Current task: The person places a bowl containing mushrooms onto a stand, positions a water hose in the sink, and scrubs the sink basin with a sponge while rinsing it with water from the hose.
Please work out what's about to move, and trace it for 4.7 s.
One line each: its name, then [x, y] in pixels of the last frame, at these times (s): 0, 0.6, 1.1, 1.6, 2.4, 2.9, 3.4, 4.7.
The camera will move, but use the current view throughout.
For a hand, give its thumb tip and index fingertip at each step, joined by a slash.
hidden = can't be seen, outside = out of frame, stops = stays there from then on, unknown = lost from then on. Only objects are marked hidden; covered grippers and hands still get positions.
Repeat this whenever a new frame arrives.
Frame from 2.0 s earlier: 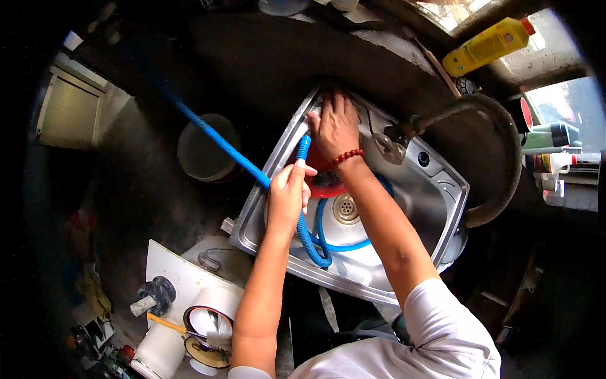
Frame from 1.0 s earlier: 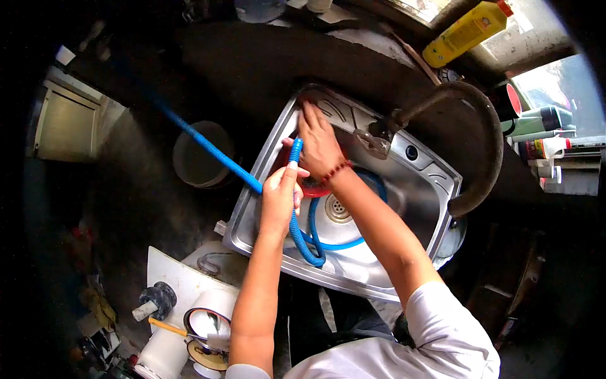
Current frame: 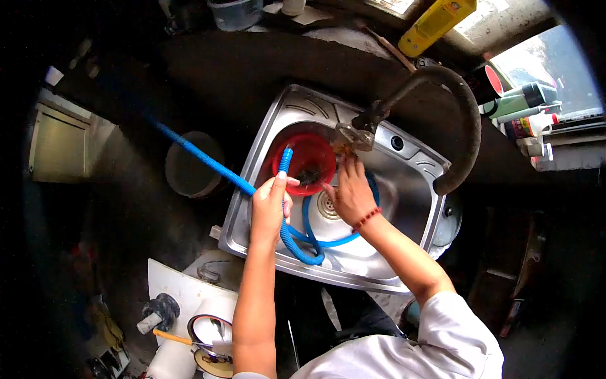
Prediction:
blue corrugated hose: [289, 241] [314, 231] [302, 241] [298, 245] [304, 248] [313, 244] [310, 253] [309, 244]
small yellow-brown sponge: [345, 149] [366, 163] [294, 131] [278, 147] [260, 184] [337, 141] [301, 131] hidden
left hand: [282, 172]/[297, 184] [309, 167]/[318, 177] [290, 177]/[303, 182] [268, 201]/[282, 207] [279, 222]/[292, 228] [293, 209]/[304, 218] [288, 214]/[301, 223] [298, 173]/[311, 179]
right hand: [326, 184]/[347, 152] [366, 200]/[371, 170] [307, 136]/[299, 127] [286, 156]/[282, 142] [268, 192]/[260, 183] [347, 144]/[344, 137] [310, 127]/[305, 126] [343, 137]/[340, 133]

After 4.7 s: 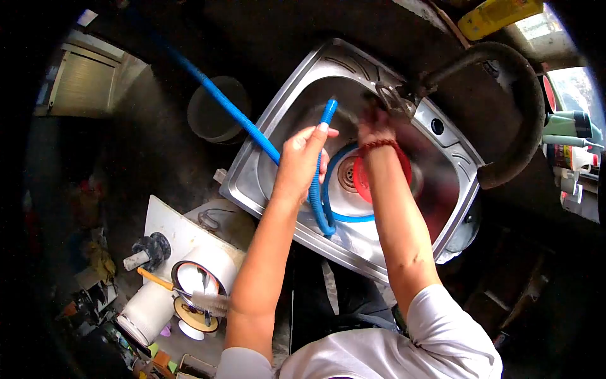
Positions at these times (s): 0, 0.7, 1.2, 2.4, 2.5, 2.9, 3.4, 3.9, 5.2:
blue corrugated hose: [318, 208] [305, 210] [300, 214] [315, 212] [312, 215] [305, 194] [309, 196] [315, 194] [311, 167]
small yellow-brown sponge: hidden hidden [288, 148] [336, 128] [334, 127] [285, 118] [298, 113] [310, 115] [297, 204]
left hand: [324, 126]/[337, 137] [295, 153]/[311, 157] [286, 176]/[304, 172] [307, 176]/[318, 171] [304, 182]/[316, 176] [291, 207]/[304, 202] [293, 212]/[304, 212] [296, 210]/[306, 210] [305, 229]/[314, 228]
right hand: [381, 106]/[378, 102] [368, 118]/[367, 122] [296, 158]/[286, 153] [343, 133]/[340, 126] [340, 126]/[340, 121] [289, 123]/[292, 120] [305, 108]/[308, 107] [306, 115]/[309, 115] [301, 204]/[299, 201]

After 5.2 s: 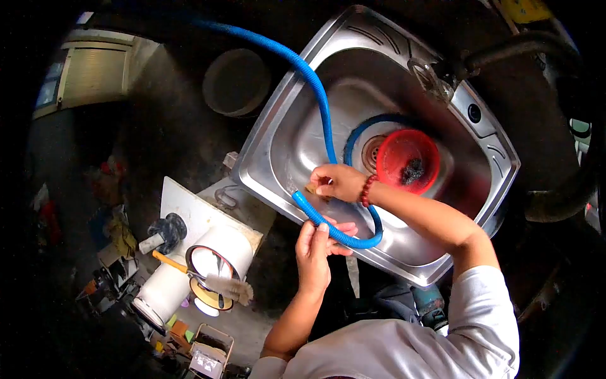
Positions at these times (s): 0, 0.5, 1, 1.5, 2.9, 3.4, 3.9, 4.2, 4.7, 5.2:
blue corrugated hose: [330, 152] [332, 149] [315, 225] [333, 159] [342, 186] [343, 187] [342, 185] [336, 187] [336, 194] [350, 212]
small yellow-brown sponge: [315, 189] [301, 177] [267, 130] [324, 188] [368, 114] [350, 99] hidden hidden hidden [399, 136]
red plastic strainer basket: [407, 162] [407, 162] [407, 162] [407, 162] [407, 162] [407, 162] [407, 162] [407, 162] [402, 184] [367, 142]
left hand: [321, 222]/[331, 221] [323, 223]/[333, 221] [320, 229]/[332, 224] [323, 228]/[334, 226] [327, 223]/[338, 223] [329, 223]/[339, 223] [331, 222]/[340, 222] [329, 225]/[339, 224] [336, 220]/[346, 220] [346, 172]/[341, 144]
right hand: [320, 189]/[318, 186] [307, 179]/[308, 176] [281, 136]/[280, 127] [328, 188]/[328, 187] [366, 118]/[368, 115] [354, 102]/[349, 102] [360, 102]/[355, 97] [416, 138]/[415, 133] [434, 181]/[440, 177] [394, 142]/[394, 136]

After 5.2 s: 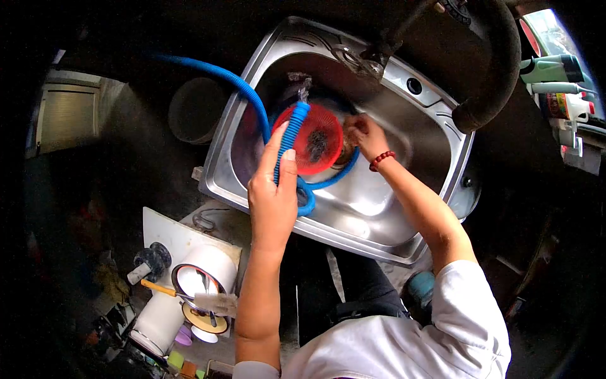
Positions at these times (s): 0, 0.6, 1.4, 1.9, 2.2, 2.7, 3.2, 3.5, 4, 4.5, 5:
blue corrugated hose: [303, 189] [319, 186] [322, 180] [312, 183] [317, 187] [322, 194] [330, 199] [287, 163] [341, 196] [286, 129] [283, 136]
small yellow-brown sponge: [350, 127] [329, 122] [362, 123] [360, 129] [359, 133] [357, 139] [351, 161] [356, 169] [364, 182] [328, 210] [319, 214]
left hand: [291, 153]/[284, 131] [313, 141]/[309, 126] [314, 148]/[308, 133] [298, 146]/[292, 130] [303, 154]/[297, 139] [316, 158]/[312, 143] [324, 163]/[321, 147] [334, 161]/[332, 143] [340, 146]/[350, 127] [302, 182]/[308, 180] [286, 184]/[299, 182]
right hand: [346, 133]/[346, 128] [325, 125]/[324, 120] [363, 128]/[361, 127] [328, 153]/[324, 151] [350, 161]/[348, 158] [359, 144]/[356, 141] [352, 166]/[350, 163] [357, 150]/[355, 149] [365, 185]/[366, 181] [329, 211]/[331, 210] [321, 214]/[326, 212]

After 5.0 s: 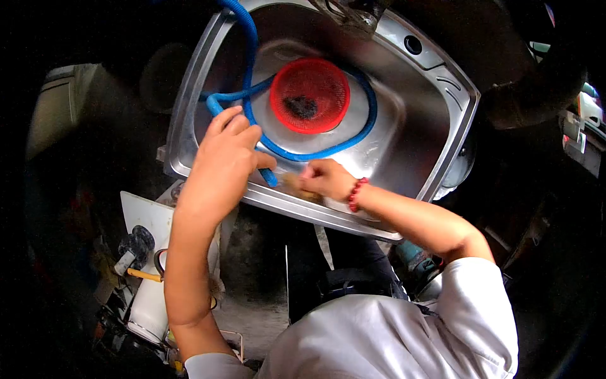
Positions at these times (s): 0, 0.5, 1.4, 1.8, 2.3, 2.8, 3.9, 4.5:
blue corrugated hose: [248, 104] [236, 100] [232, 114] [229, 116] [229, 115] [227, 111] [243, 127] [265, 123]
small yellow-brown sponge: [298, 186] [313, 180] [335, 173] [385, 175] hidden hidden [385, 203] [359, 222]
left hand: [253, 163]/[270, 159] [277, 166]/[294, 161] [278, 167]/[290, 157] [277, 167]/[291, 156] [283, 167]/[297, 152] [286, 166]/[301, 149] [292, 173]/[305, 156] [325, 192]/[350, 194]
right hand: [301, 186]/[307, 184] [291, 156]/[296, 156] [326, 162]/[340, 158] [390, 176]/[391, 171] [363, 164]/[362, 163] [353, 139]/[354, 136] [394, 200]/[395, 196] [374, 232]/[372, 224]

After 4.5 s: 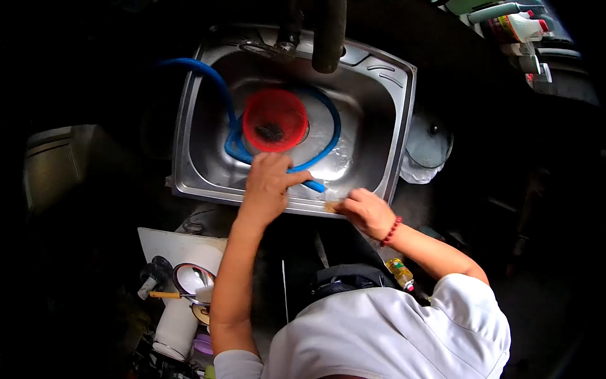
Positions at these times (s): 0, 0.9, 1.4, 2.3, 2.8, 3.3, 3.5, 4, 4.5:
blue corrugated hose: [234, 137] [212, 156] [190, 212] [216, 230] [226, 184] [252, 155] [258, 151] [255, 188] [255, 188]
small yellow-brown sponge: [333, 205] [307, 206] [328, 184] [344, 164] [345, 167] [346, 170] [359, 175] [396, 188] hidden
left hand: [288, 178]/[308, 175] [274, 193]/[287, 186] [290, 194]/[293, 178] [315, 180]/[315, 167] [312, 185]/[311, 168] [323, 173]/[316, 163] [325, 173]/[319, 163] [258, 108]/[259, 92] unknown
right hand: [350, 211]/[344, 204] [315, 206]/[314, 201] [330, 193]/[324, 187] [337, 142]/[330, 144] [344, 141]/[350, 154] [351, 177]/[343, 168] [360, 184]/[356, 171] [385, 189]/[384, 183] [373, 203]/[375, 194]

